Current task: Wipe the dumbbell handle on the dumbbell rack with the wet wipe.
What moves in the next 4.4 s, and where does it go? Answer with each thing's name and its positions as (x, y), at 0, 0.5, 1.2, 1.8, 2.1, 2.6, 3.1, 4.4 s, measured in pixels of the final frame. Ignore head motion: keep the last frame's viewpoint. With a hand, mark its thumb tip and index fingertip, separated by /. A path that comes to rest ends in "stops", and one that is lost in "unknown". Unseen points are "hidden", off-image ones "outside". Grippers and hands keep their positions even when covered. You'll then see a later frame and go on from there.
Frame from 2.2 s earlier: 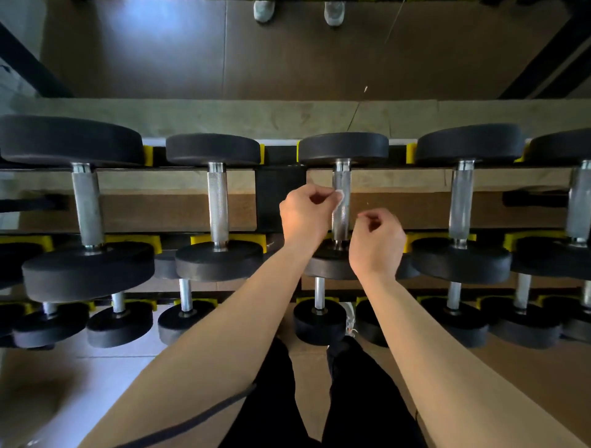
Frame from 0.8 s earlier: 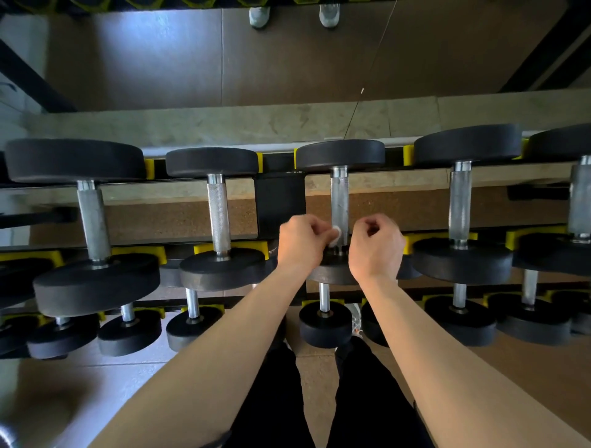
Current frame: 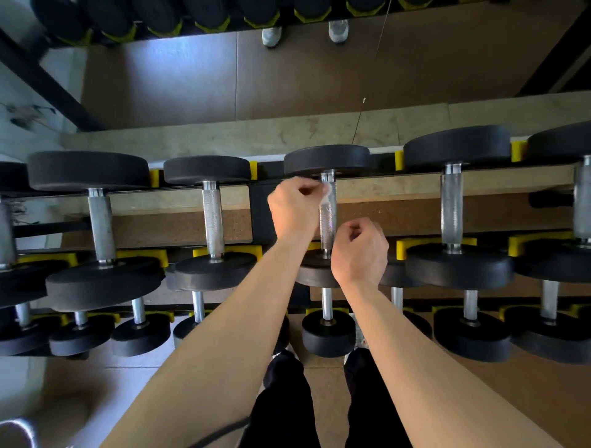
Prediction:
small white wet wipe: (326, 192) (331, 230) (330, 199) (332, 194) (333, 233) (326, 246) (255, 291) (205, 196)
left hand: (327, 187)/(322, 184) (331, 230)/(329, 229) (302, 213)/(310, 217) (299, 214)/(310, 220) (298, 212)/(310, 220) (301, 223)/(305, 217) (254, 291)/(249, 283) (198, 194)/(201, 189)
right hand: (349, 224)/(344, 227) (338, 227)/(331, 221) (332, 196)/(332, 191) (333, 192)/(334, 191) (333, 232)/(334, 231) (326, 240)/(325, 237) (259, 283)/(256, 275) (236, 222)/(234, 219)

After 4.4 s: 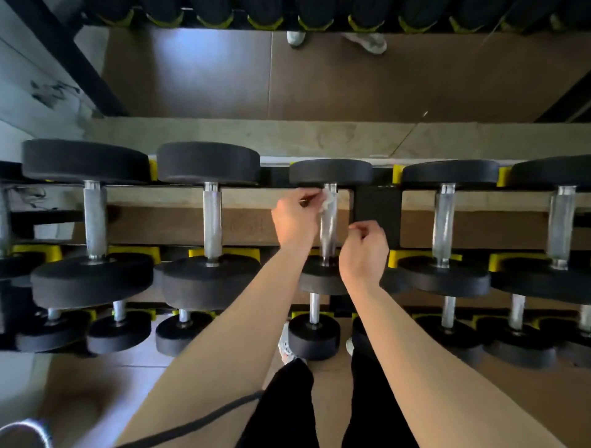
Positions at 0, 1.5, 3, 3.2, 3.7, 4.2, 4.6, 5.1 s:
small white wet wipe: (326, 199) (328, 231) (325, 243) (325, 217) (333, 228) (333, 202) (331, 201) (328, 205)
left hand: (320, 196)/(320, 191) (324, 229)/(323, 226) (323, 242)/(320, 238) (321, 215)/(321, 213) (329, 229)/(329, 224) (302, 226)/(306, 219) (300, 225)/(307, 224) (301, 227)/(308, 227)
right hand: (358, 226)/(352, 223) (361, 240)/(349, 242) (357, 239)/(348, 240) (358, 238)/(348, 240) (337, 234)/(333, 226) (337, 200)/(338, 195) (331, 197)/(333, 194) (330, 206)/(333, 205)

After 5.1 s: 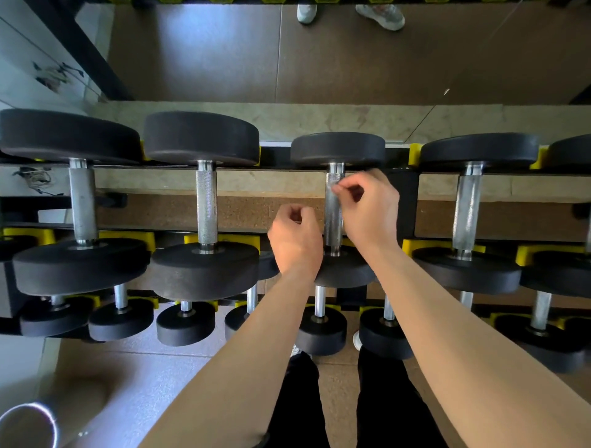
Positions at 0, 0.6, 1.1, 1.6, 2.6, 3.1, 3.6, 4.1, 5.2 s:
small white wet wipe: (334, 187) (330, 228) (327, 238) (343, 225) (336, 230) (326, 199) (331, 220) (329, 218) (181, 238)
left hand: (304, 212)/(311, 212) (303, 213)/(312, 212) (303, 214)/(312, 213) (303, 212)/(310, 211) (316, 211)/(322, 207) (321, 190)/(321, 183) (330, 217)/(329, 214) (327, 212)/(326, 210) (175, 228)/(165, 213)
right hand: (337, 188)/(340, 188) (330, 228)/(334, 227) (329, 236)/(330, 235) (342, 224)/(342, 224) (337, 230)/(338, 228) (359, 223)/(350, 216) (368, 227)/(355, 227) (370, 226)/(357, 227) (247, 238)/(249, 235)

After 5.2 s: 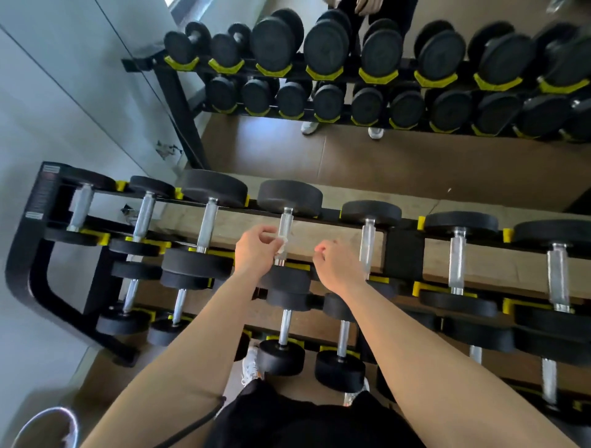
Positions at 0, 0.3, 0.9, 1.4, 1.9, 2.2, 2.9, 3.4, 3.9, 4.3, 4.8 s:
small white wet wipe: (282, 244) (269, 241) (286, 215) (284, 215) (283, 220) (281, 238) (279, 238) (280, 241) (290, 215) (283, 221) (283, 222)
left hand: (281, 237)/(276, 229) (270, 235)/(268, 229) (284, 214)/(283, 212) (283, 212)/(282, 211) (281, 217)/(281, 218) (278, 236)/(278, 236) (277, 235)/(277, 235) (279, 241)/(279, 240) (258, 227)/(262, 223) (256, 229)/(263, 231) (255, 227)/(263, 232)
right hand: (319, 249)/(317, 250) (293, 243)/(292, 245) (296, 246)/(292, 250) (296, 248)/(291, 251) (295, 248)/(290, 251) (295, 248)/(290, 251) (297, 250)/(291, 254) (283, 241)/(284, 240) (292, 218)/(292, 212) (284, 221)/(286, 220) (284, 221)/(286, 219)

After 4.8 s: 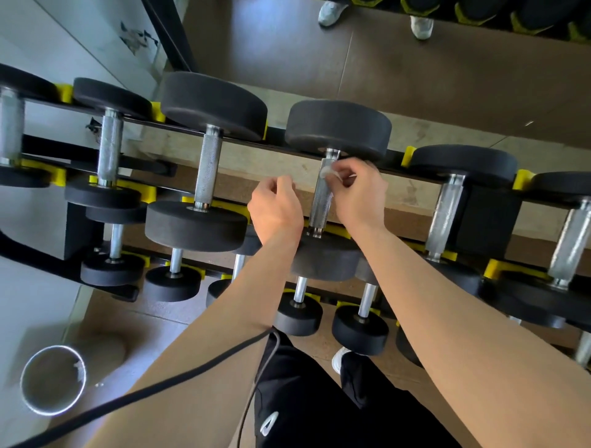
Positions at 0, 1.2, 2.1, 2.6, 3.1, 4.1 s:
small white wet wipe: (325, 173) (313, 217) (337, 162) (333, 192) (315, 194) (331, 183)
left hand: (285, 181)/(296, 189) (282, 179)/(295, 193) (285, 178)/(296, 194) (286, 178)/(298, 193) (312, 193)/(314, 189) (330, 179)/(327, 179)
right hand: (328, 172)/(331, 167) (316, 215)/(317, 213) (340, 164)/(340, 157) (335, 186)/(335, 188) (316, 194)/(314, 188) (349, 212)/(339, 209)

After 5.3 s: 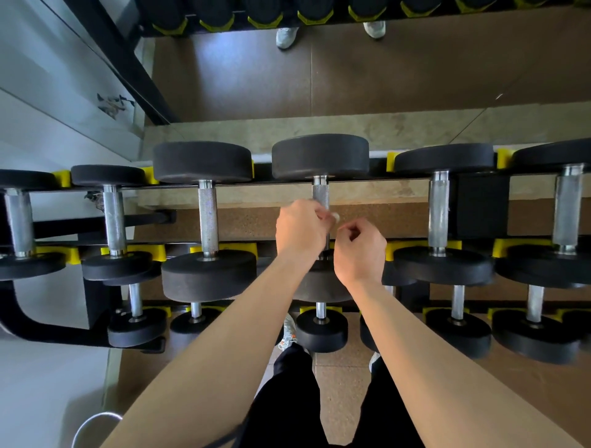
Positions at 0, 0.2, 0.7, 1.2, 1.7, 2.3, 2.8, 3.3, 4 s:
small white wet wipe: (334, 218) (332, 225) (313, 244) (201, 263) (169, 247) (200, 196) (200, 194) (205, 192) (210, 237)
left hand: (335, 213)/(330, 218) (329, 222)/(327, 225) (310, 241)/(307, 239) (198, 260)/(195, 259) (165, 243)/(161, 243) (194, 197)/(196, 193) (197, 192)/(198, 190) (203, 191)/(203, 191) (208, 234)/(206, 236)
right hand: (347, 229)/(339, 232) (346, 229)/(338, 231) (343, 228)/(335, 231) (252, 254)/(249, 255) (207, 242)/(208, 239) (224, 242)/(217, 244) stops

